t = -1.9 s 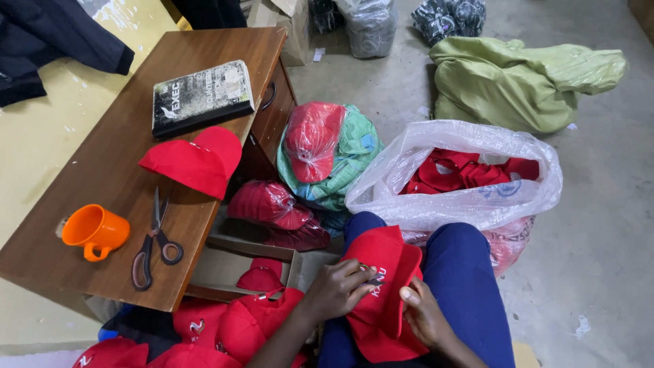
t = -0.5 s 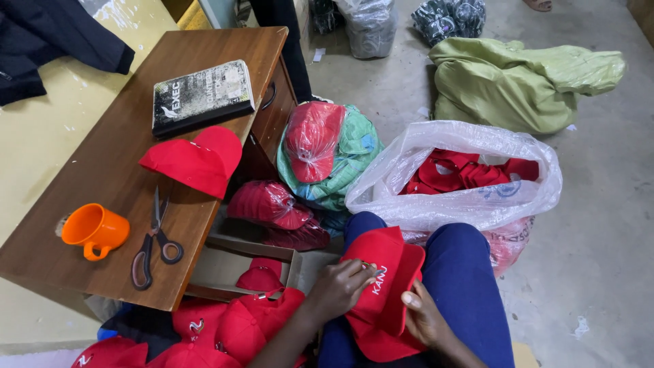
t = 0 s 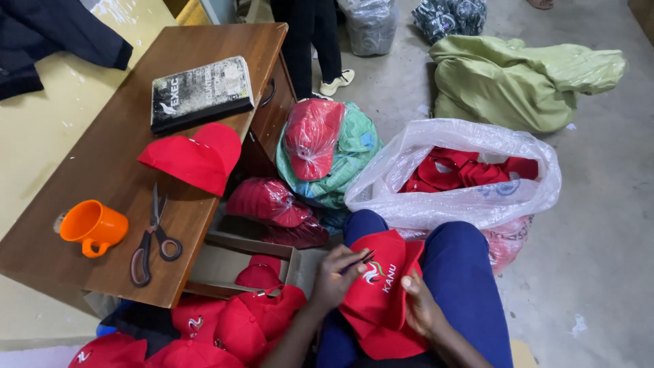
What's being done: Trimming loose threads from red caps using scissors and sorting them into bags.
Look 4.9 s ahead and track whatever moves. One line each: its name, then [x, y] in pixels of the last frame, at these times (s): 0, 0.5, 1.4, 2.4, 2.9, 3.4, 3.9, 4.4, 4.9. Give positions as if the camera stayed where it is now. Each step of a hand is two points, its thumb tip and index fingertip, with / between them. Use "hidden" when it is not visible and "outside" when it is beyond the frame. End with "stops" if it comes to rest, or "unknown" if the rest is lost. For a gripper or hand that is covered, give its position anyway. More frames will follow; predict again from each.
red KANU cap: [380, 276] [384, 275] [384, 276] [380, 278] [380, 276] [381, 275] [355, 288] [161, 367] [180, 318]
red KANU cap: [388, 341] [388, 341] [388, 341] [388, 341] [388, 341] [388, 341] [388, 341] [378, 281] [372, 286]
small purple thread snips: [354, 265] [355, 275] [351, 277] [354, 273] [341, 288] [332, 263] hidden hidden hidden
left hand: [364, 264]/[367, 250] [358, 280]/[359, 265] [355, 280]/[361, 266] [351, 278]/[359, 268] [365, 302]/[370, 276] [338, 253]/[345, 238] [314, 248]/[321, 254] [201, 303]/[206, 313] [230, 290]/[217, 304]
right hand: [402, 278]/[388, 256] [406, 294]/[387, 260] [409, 301]/[384, 267] [404, 308]/[383, 269] [408, 289]/[377, 263] [409, 286]/[387, 265] [378, 357]/[392, 344] [411, 297]/[400, 291] [405, 309]/[399, 305]

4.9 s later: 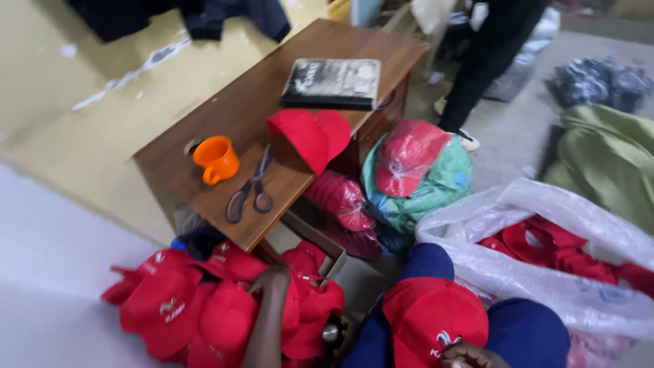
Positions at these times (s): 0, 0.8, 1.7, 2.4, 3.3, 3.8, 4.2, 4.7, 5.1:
red KANU cap: [436, 322] [467, 335] [506, 327] [504, 320] [519, 313] [508, 316] [509, 317] [500, 323] [504, 321]
small purple thread snips: hidden [428, 278] [408, 274] [401, 271] [448, 315] [452, 327] stops
left hand: [285, 261]/[269, 267] [424, 277]/[426, 283] [423, 276]/[428, 282] [408, 266]/[412, 272] [441, 320]/[455, 294] [435, 326]/[459, 310] [432, 326]/[459, 313] [434, 325]/[463, 319] [443, 331]/[460, 310]
right hand: [449, 363]/[442, 355] outside unknown

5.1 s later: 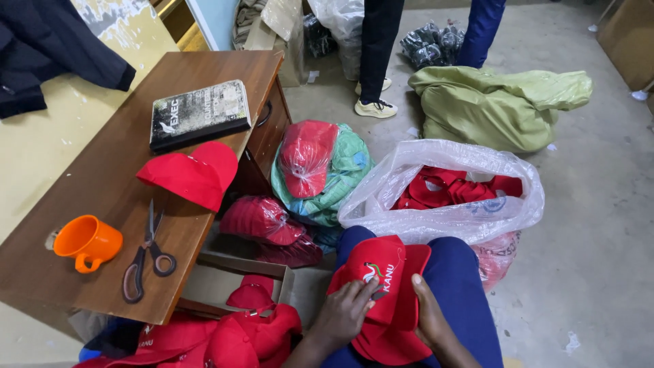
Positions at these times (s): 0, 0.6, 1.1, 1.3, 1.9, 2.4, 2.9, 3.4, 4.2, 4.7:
small purple thread snips: [375, 296] [360, 293] [367, 292] [377, 292] [378, 288] [382, 290] [382, 290] [382, 288] stops
left hand: [372, 303]/[378, 278] [373, 292]/[384, 277] [373, 299]/[366, 266] [376, 304]/[374, 278] [380, 301]/[378, 276] [381, 300]/[381, 275] [383, 300]/[381, 275] stops
right hand: [410, 274]/[384, 265] [406, 291]/[385, 268] [413, 288]/[387, 265] [413, 293]/[392, 269] [408, 296]/[392, 272] [413, 297]/[396, 273] [410, 301]/[396, 276] [407, 301]/[396, 274] [418, 296]/[400, 271] [417, 302]/[400, 271]

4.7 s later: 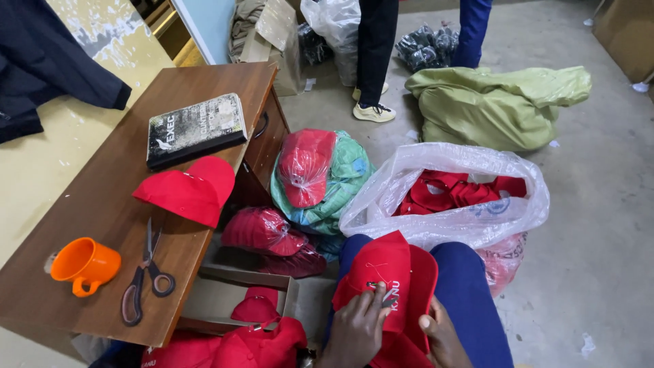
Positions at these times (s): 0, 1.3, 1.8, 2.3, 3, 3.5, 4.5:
small purple thread snips: [386, 300] [389, 296] [370, 298] [380, 304] [376, 314] [383, 315] [322, 290]
left hand: [387, 310]/[383, 284] [387, 308]/[385, 281] [390, 308]/[375, 269] [390, 301]/[390, 300] [382, 317]/[386, 316] [389, 311]/[378, 318] [331, 281]/[321, 258]

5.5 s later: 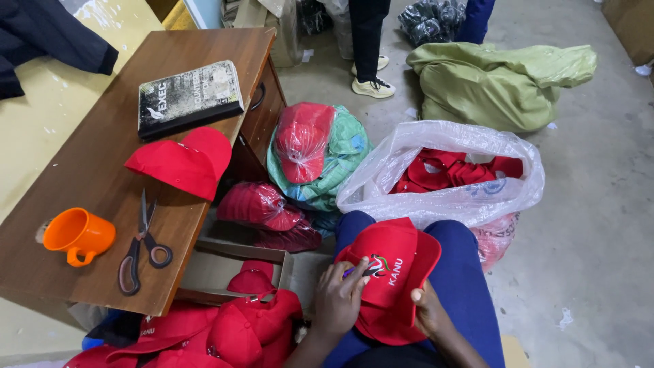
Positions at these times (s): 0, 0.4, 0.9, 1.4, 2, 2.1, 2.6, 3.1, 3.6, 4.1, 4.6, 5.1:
small purple thread snips: [355, 270] [353, 269] [355, 268] [360, 268] [362, 267] [362, 267] [367, 277] [372, 280] [369, 278] [373, 280] [374, 278] [368, 275]
left hand: [364, 279]/[367, 258] [358, 277]/[363, 256] [355, 275]/[364, 258] [360, 273]/[365, 255] [358, 272]/[364, 257] [357, 272]/[365, 258] [367, 284]/[373, 265] [370, 287]/[378, 271] stops
right hand: [413, 292]/[387, 255] [418, 302]/[392, 262] [419, 303]/[392, 262] [415, 308]/[389, 267] [420, 309]/[395, 270] [421, 310]/[395, 269] [418, 296]/[393, 254] [418, 295]/[391, 259] stops

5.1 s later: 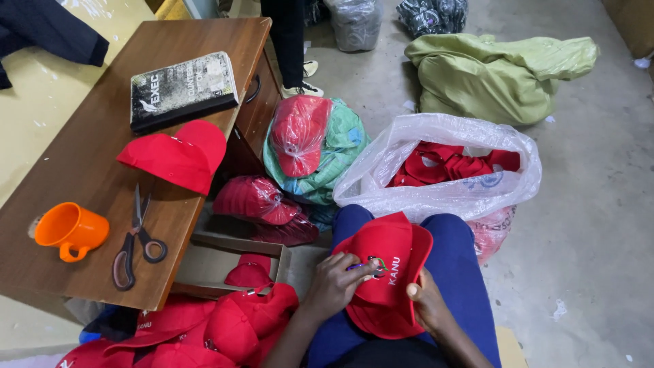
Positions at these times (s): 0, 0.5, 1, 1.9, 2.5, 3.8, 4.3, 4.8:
red KANU cap: [386, 263] [386, 265] [385, 266] [386, 265] [388, 265] [273, 268] [119, 348] [157, 326]
red KANU cap: [384, 321] [384, 321] [384, 321] [384, 321] [384, 321] [384, 321] [360, 276] [360, 282]
small purple thread snips: [364, 268] [371, 268] [377, 276] [373, 275] [358, 264] [346, 274] [351, 257] [355, 243]
left hand: [366, 275]/[376, 266] [367, 272]/[376, 264] [377, 282]/[384, 269] [378, 282]/[386, 270] [374, 272]/[382, 246] [338, 273]/[332, 268] [195, 286]/[198, 290] [354, 247]/[359, 242]
right hand: [411, 288]/[388, 255] [414, 274]/[386, 252] [414, 252]/[388, 246] [416, 255]/[388, 247] [416, 300]/[400, 258] [404, 259]/[384, 265] [406, 260]/[391, 260] [403, 297]/[404, 300]

